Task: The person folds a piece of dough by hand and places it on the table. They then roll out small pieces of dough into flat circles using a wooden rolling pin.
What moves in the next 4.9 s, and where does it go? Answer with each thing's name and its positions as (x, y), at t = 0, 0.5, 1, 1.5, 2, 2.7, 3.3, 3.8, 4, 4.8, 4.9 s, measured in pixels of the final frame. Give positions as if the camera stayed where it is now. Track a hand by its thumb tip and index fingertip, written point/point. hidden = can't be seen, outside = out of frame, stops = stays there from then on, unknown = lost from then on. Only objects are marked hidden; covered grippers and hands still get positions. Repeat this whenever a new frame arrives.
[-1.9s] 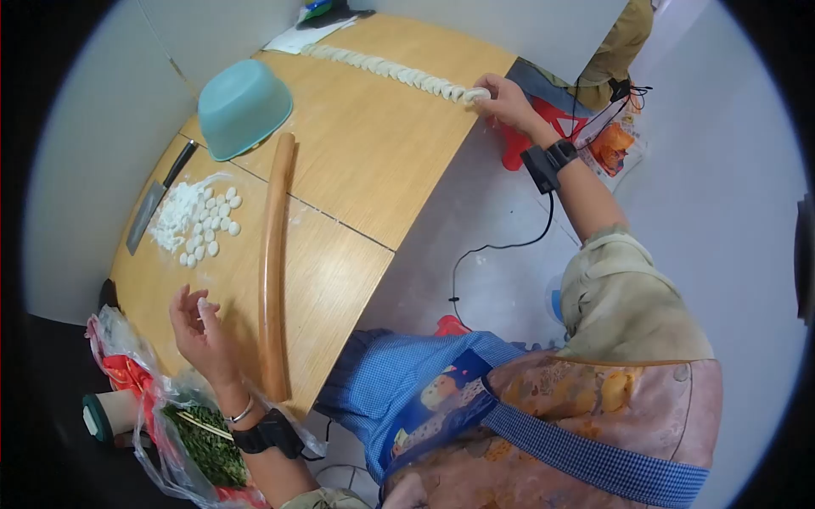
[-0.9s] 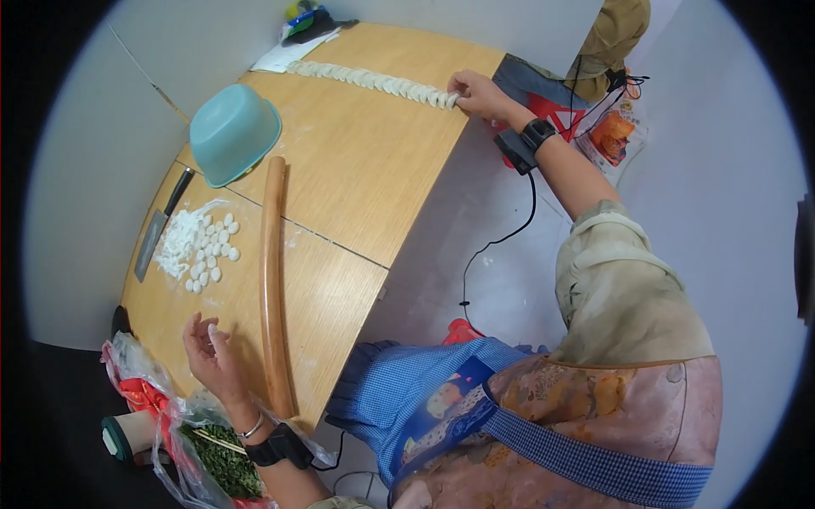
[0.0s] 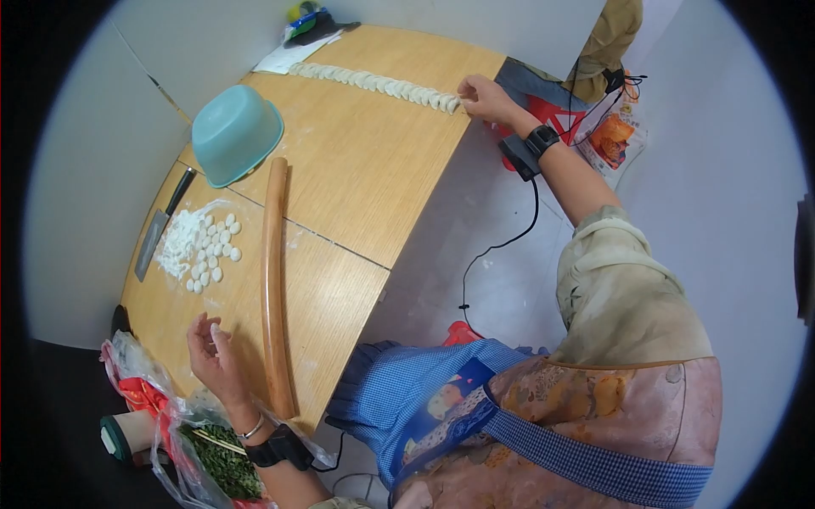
wooden rolling pin: (273, 285) (273, 285) (280, 285) (307, 244) (387, 161) (385, 162) (381, 164) stops
clear plastic bag of green filling: (219, 457) (219, 457) (219, 457) (237, 470) (214, 466) (208, 461) stops
bunch of small dough pieces: (213, 251) (213, 251) (213, 251) (213, 251) (213, 251) (213, 251) (206, 257) (225, 282) (232, 280) (194, 284) (186, 293)
left hand: (211, 327)/(205, 313) (206, 323)/(200, 311) (175, 347)/(170, 334) (315, 454)/(274, 451) (220, 488)/(203, 479) (178, 445)/(146, 434) (241, 211)/(222, 205) (210, 277)/(184, 263) (213, 263)/(195, 250) (239, 252)/(231, 241) (223, 250)/(217, 243)
right hand: (462, 100)/(460, 92) (469, 103)/(469, 84) (279, 285)/(265, 284) (297, 275)/(290, 269) (375, 164)/(366, 154) (378, 166)/(369, 155) (378, 174)/(366, 152) stops

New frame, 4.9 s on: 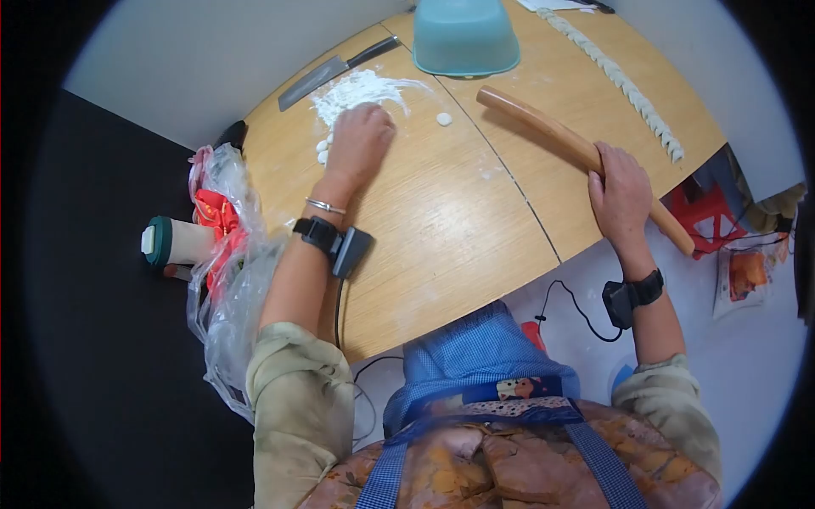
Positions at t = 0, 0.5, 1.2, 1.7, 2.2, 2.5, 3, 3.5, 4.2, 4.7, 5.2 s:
wooden rolling pin: (596, 160) (597, 160) (525, 251) (470, 261) (457, 248) (458, 255) (471, 272) (459, 253) (465, 269) (465, 269) (461, 257)
bunch of small dough pieces: (326, 148) (348, 154) stops
small round dough piece: (443, 120) (436, 162) (425, 228) (442, 250) (439, 238) (438, 249) (435, 263) (436, 243) (438, 261) (445, 257) (434, 254)
left hand: (398, 133)/(395, 122) (447, 162)/(454, 145) (422, 231)/(416, 226) (435, 244)/(431, 239) (424, 241)/(421, 241) (426, 250)/(426, 245) (421, 259)/(419, 253) (425, 246)/(422, 242) (425, 251)/(417, 249) (432, 253)/(426, 246) (425, 241)/(418, 247)
right hand: (595, 172)/(599, 146) (594, 171)/(598, 147) (544, 257)/(522, 231) (468, 280)/(468, 247) (439, 223)/(448, 213) (439, 239)/(451, 223) (462, 281)/(468, 256) (438, 234)/(448, 223) (455, 259)/(466, 247) (453, 265)/(464, 250) (444, 239)/(451, 229)

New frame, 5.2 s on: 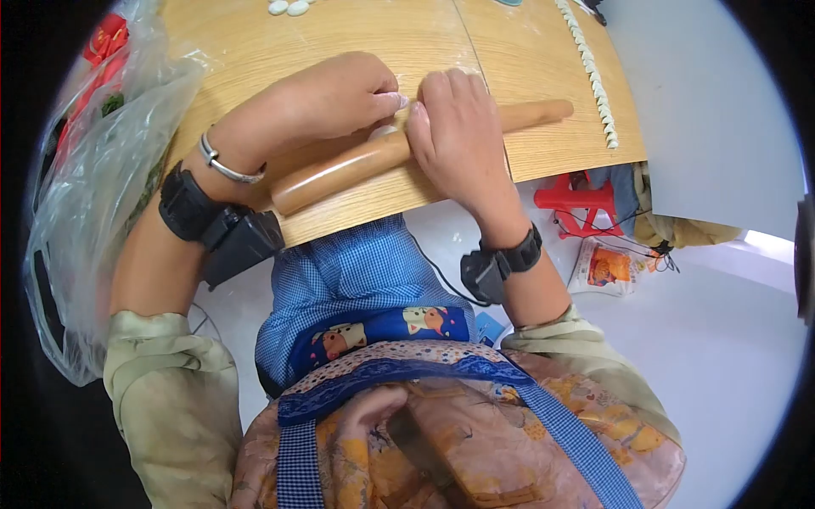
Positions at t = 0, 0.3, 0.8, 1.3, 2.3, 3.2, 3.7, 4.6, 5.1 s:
wooden rolling pin: (427, 140) (427, 139) (426, 139) (435, 163) (438, 163) (435, 161) (427, 147) (423, 128) (445, 150)
small round dough piece: (385, 130) (392, 128) (390, 126) (376, 141) (379, 142) (381, 145) (375, 144) stops
left hand: (391, 106)/(372, 114) (389, 120)/(378, 115) (382, 124)/(373, 127) (371, 128)/(370, 122) stops
right hand: (415, 112)/(428, 104) (410, 115)/(428, 104) (408, 114)/(425, 106) (415, 165)/(437, 145) (406, 155)/(424, 126) (419, 152)/(431, 108) (409, 124)/(415, 89) (394, 104)/(404, 69) (419, 153)/(429, 104)

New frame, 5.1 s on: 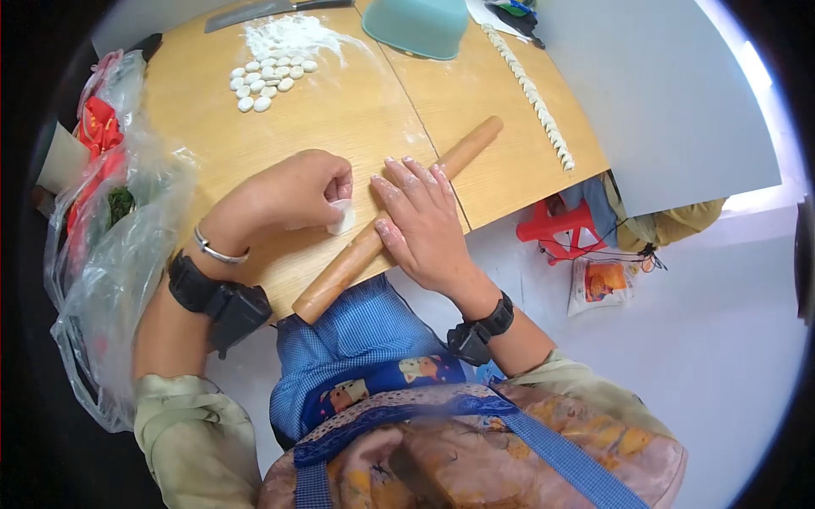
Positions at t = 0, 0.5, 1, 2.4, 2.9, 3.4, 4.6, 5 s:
wooden rolling pin: (400, 216) (373, 205) (379, 210) (362, 196) (386, 216) (366, 201) (378, 210) (371, 205)
small round dough piece: (341, 218) (341, 204) (338, 216) (330, 203) (329, 222) (335, 203) (333, 222) (338, 217)
left hand: (339, 210)/(336, 203) (338, 210)/(332, 203) (339, 200)/(331, 206) (333, 192)/(319, 206) (324, 206)/(319, 198) (325, 205)/(322, 201) (329, 211)/(327, 202) (331, 211)/(334, 203)
right hand: (378, 223)/(380, 179) (353, 191)/(348, 157) (363, 201)/(362, 166) (340, 173)/(343, 142) (382, 221)/(385, 175) (340, 195)/(345, 152) (367, 216)/(367, 169) unknown

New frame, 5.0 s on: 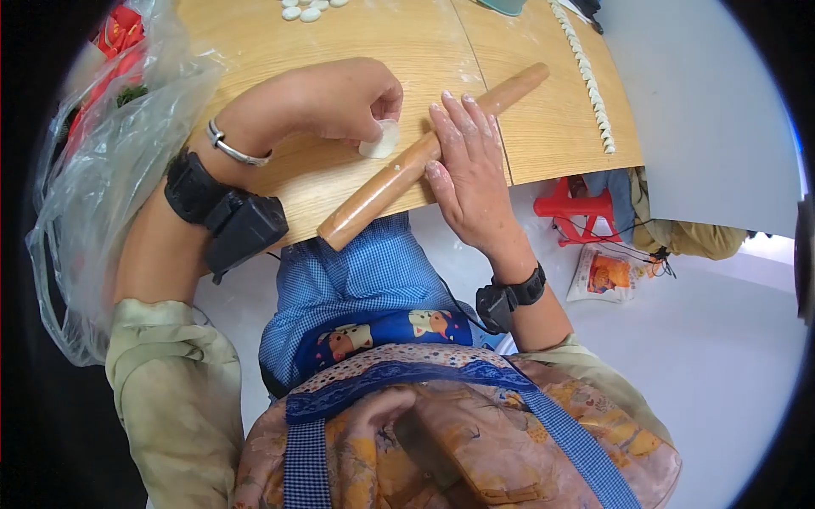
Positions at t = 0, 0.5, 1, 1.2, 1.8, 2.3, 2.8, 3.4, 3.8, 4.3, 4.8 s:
wooden rolling pin: (420, 134) (411, 127) (433, 147) (424, 138) (430, 142) (413, 125) (434, 143) (407, 120) (430, 141) (410, 123) (438, 143)
small round dough piece: (379, 140) (368, 129) (376, 143) (371, 143) (379, 135) (370, 127) (374, 135) (364, 127) (376, 137) (368, 126) (381, 128)
left hand: (374, 132)/(377, 125) (389, 107)/(359, 125) (375, 127)/(376, 122) (383, 116)/(372, 123) (368, 124)/(371, 118) (385, 98)/(366, 117) (378, 116)/(374, 112) (385, 105)/(362, 119) (373, 122)/(372, 117) (385, 99)/(358, 120) (366, 124)/(373, 116)

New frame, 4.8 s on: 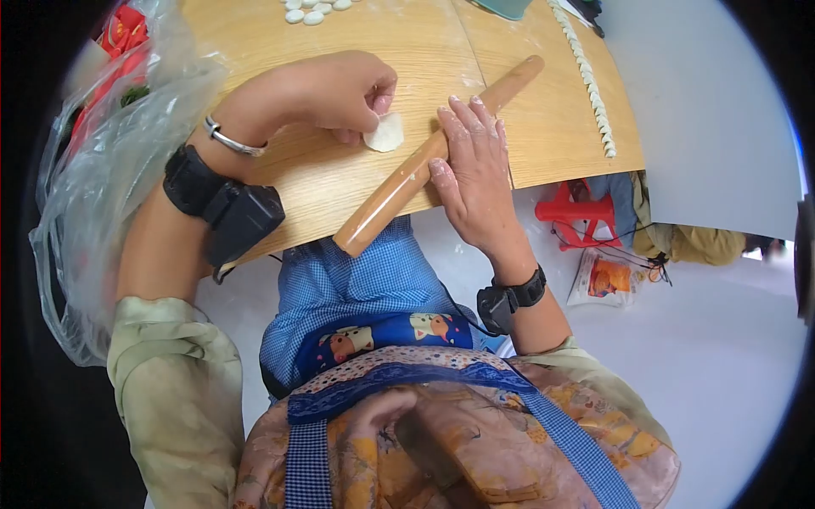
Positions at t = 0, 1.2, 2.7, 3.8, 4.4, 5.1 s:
wooden rolling pin: (439, 148) (437, 148) (441, 147) (433, 139) (423, 132) (441, 147)
small round dough piece: (383, 132) (386, 144) (380, 142) (375, 146) (371, 143) (385, 158)
left hand: (369, 127)/(376, 120) (374, 125)/(378, 108) (374, 130)/(376, 117) (363, 130)/(360, 127) stops
right hand: (430, 160)/(443, 112) (436, 166)/(446, 111) (443, 175)/(422, 134) (417, 152)/(423, 98) (402, 131)/(410, 88) (422, 175)/(433, 121)

